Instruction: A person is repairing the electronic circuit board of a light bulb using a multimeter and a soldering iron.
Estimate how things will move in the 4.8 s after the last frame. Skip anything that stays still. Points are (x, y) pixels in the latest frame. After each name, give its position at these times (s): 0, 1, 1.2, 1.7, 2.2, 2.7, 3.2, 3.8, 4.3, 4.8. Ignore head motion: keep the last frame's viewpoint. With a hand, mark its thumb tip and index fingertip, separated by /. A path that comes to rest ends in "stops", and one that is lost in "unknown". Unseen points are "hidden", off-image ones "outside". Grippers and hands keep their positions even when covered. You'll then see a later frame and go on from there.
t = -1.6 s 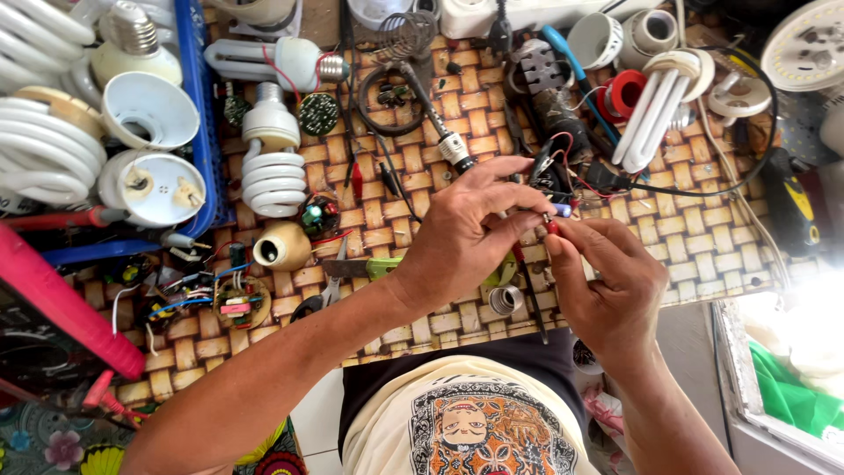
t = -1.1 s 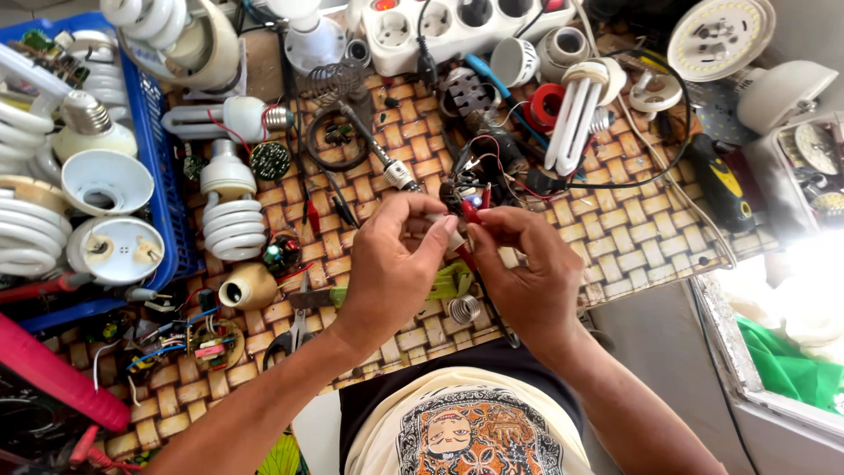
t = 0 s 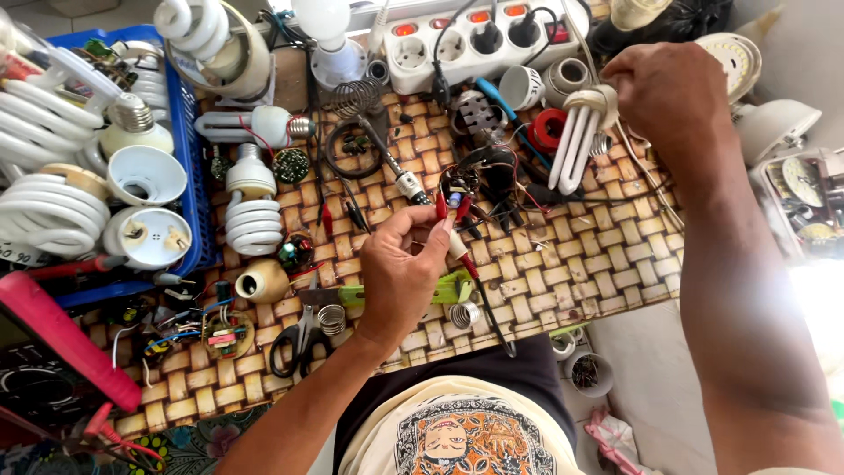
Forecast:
round green circuit board: (456, 186) (462, 192) (456, 193) (460, 195) (457, 194) (455, 189) (450, 191) (441, 190) stops
black power cord with plug: (617, 112) (617, 107) (619, 105) (635, 117) (667, 119) (672, 140) (657, 142) (652, 11) outside outside
white U-tube fluorescent bulb: (580, 139) (580, 139) (580, 139) (558, 158) (559, 157) (550, 155) stops
left hand: (450, 222)/(452, 217) (451, 229)/(453, 218) (447, 226)/(451, 219) (448, 231)/(453, 219) (447, 231)/(452, 220) (442, 229)/(447, 218) (439, 228)/(444, 218) (430, 226)/(436, 215) stops
right hand: (617, 76)/(604, 79) (555, 73)/(546, 54) (546, 70)/(537, 62) (555, 59)/(537, 55) (575, 71)/(561, 74) (591, 225)/(580, 197) (574, 177)/(558, 173) (532, 46)/(543, 39) outside/(455, 17) (405, 17)/(403, 17)

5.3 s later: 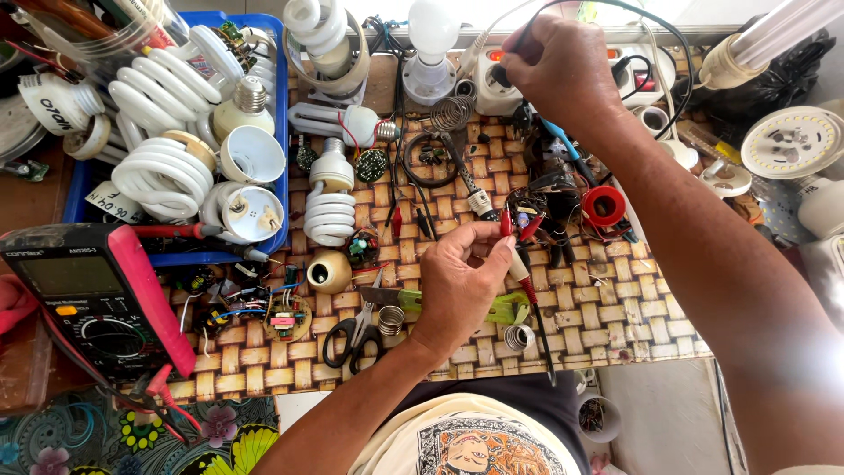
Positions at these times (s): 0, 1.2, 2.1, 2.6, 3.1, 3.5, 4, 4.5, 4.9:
round green circuit board: (525, 207) (526, 209) (526, 209) (525, 209) (536, 219) (550, 240) (555, 254) (549, 274) (540, 285)
black power cord with plug: (673, 33) (671, 41) (727, 50) (746, 70) (709, 126) (706, 178) (694, 206) (704, 217) (704, 217)
pair of red alligator clip leads: (517, 224) (519, 226) (518, 227) (516, 227) (526, 236) (530, 255) (534, 267) (519, 287) hidden
left hand: (511, 241)/(515, 233) (512, 242)/(517, 236) (512, 243)/(517, 241) (513, 241)/(514, 233) (520, 250)/(523, 236) (524, 268)/(528, 251) (526, 274)/(534, 260) (506, 287)/(524, 277) (518, 289)/(523, 268)
right hand: (508, 61)/(507, 57) (508, 63)/(507, 66) (535, 53)/(537, 59) (622, 126)/(620, 122) (627, 166)/(643, 169) (629, 206)/(612, 217) (607, 264)/(615, 259) (579, 293)/(582, 279) (565, 315)/(565, 304)

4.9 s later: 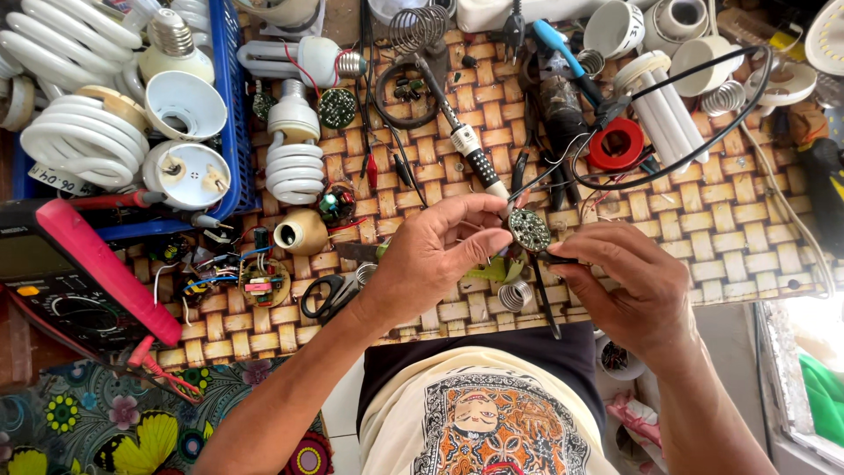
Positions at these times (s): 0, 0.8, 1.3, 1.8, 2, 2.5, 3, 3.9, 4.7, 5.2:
round green circuit board: (529, 230) (537, 233) (543, 223) (551, 214) (556, 211) (547, 215) (544, 216) (525, 218) (508, 217) (505, 225)
pair of red alligator clip leads: hidden hidden (492, 223) (510, 218) hidden hidden hidden (491, 228) (473, 216) (472, 220)
left hand: (501, 237)/(510, 211) (519, 248)/(523, 216) (528, 238)/(526, 206) (536, 220)/(529, 198) (529, 212)/(539, 192) (542, 235)/(546, 209) (535, 221)/(540, 209) (531, 232)/(519, 215) (502, 236)/(500, 187) (493, 245)/(503, 204)
right hand: (558, 262)/(558, 250) (574, 260)/(565, 251) (572, 244)/(570, 238) (581, 234)/(575, 233) (585, 232)/(575, 235) (582, 234)/(572, 234) (581, 240)/(570, 236) (545, 256)/(550, 232) (550, 247)/(547, 221) (528, 214)/(534, 199)

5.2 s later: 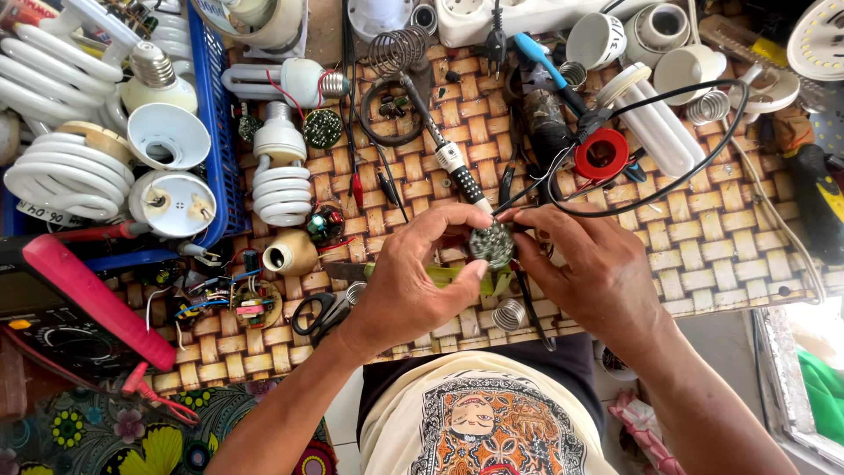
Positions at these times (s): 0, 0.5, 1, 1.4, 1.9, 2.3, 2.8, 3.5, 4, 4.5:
round green circuit board: (491, 245) (485, 237) (489, 245) (493, 246) (535, 238) (557, 233) (550, 226) (558, 222) (580, 216) (597, 224)
pair of red alligator clip leads: (457, 243) (457, 247) (459, 254) (466, 254) (485, 239) (502, 247) (498, 244) (500, 242) (518, 245) (530, 245)
left hand: (479, 266)/(487, 226) (485, 265)/(475, 210) (486, 272)/(486, 220) (495, 273)/(485, 220) (497, 273)/(496, 218) (503, 245)/(509, 227) (477, 234)/(500, 212) (484, 234)/(498, 208) (508, 250)/(514, 216) (518, 246)/(528, 223)
right hand: (514, 232)/(519, 219) (523, 220)/(515, 219) (517, 227)/(515, 213) (535, 270)/(530, 205) (540, 270)/(546, 215) (564, 257)/(569, 214) (549, 253)/(560, 214) (555, 244)/(571, 206) (583, 238)/(599, 208) (594, 246)/(614, 226)

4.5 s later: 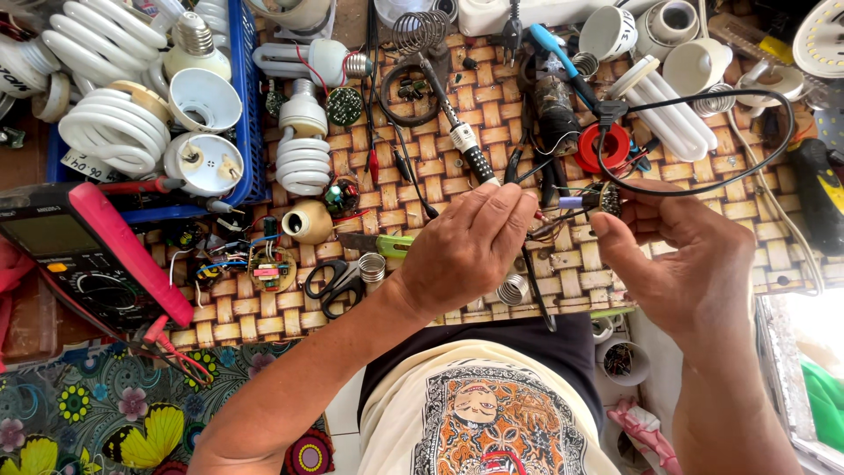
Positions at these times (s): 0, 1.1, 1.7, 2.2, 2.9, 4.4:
round green circuit board: (603, 199) (636, 236) (641, 198) (422, 201) (393, 222) (287, 274)
pair of red alligator clip leads: (537, 216) (533, 197) (574, 251) (605, 291) stops
metal bulb screw base: (371, 268) (371, 268) (371, 268) (371, 268) (371, 268) (335, 229)
left hand: (526, 217)/(536, 193) (519, 207)/(535, 182) (600, 293)/(613, 287) (385, 244)/(371, 217) (387, 255)/(372, 207) (290, 300)/(272, 263)
right hand: (599, 220)/(619, 203) (639, 247)/(663, 220) (660, 222)/(679, 164) (430, 226)/(406, 165) (409, 246)/(398, 190) (341, 217)/(327, 209)

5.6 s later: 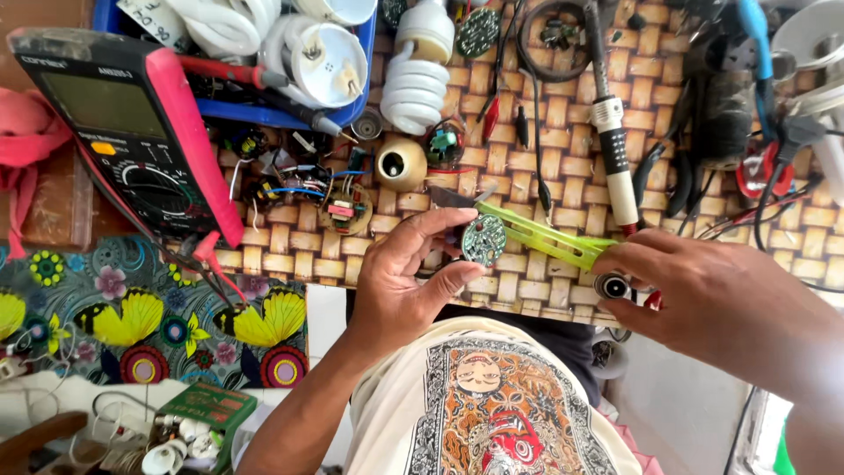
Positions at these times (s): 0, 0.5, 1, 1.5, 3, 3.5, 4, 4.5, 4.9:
round green circuit board: (483, 240) (440, 257) (445, 261) (483, 266) (494, 258) (495, 250) (496, 248) (498, 246) (498, 241)
metal bulb screw base: (613, 286) (440, 150) hidden hidden hidden hidden hidden hidden hidden
left hand: (477, 273)/(465, 219) (433, 293)/(424, 226) (444, 304)/(421, 242) (479, 304)/(458, 239) (480, 270)/(480, 224) (477, 275)/(473, 220) (479, 265)/(479, 219) (485, 274)/(477, 221) (483, 271)/(477, 217)
right hand: (609, 306)/(602, 279) (447, 177)/(434, 133) (490, 233)/(478, 221) (524, 270)/(508, 249) (533, 264)/(526, 251) (513, 297)/(501, 221) (514, 295)/(504, 223) (513, 297)/(503, 218) (510, 287)/(501, 212)

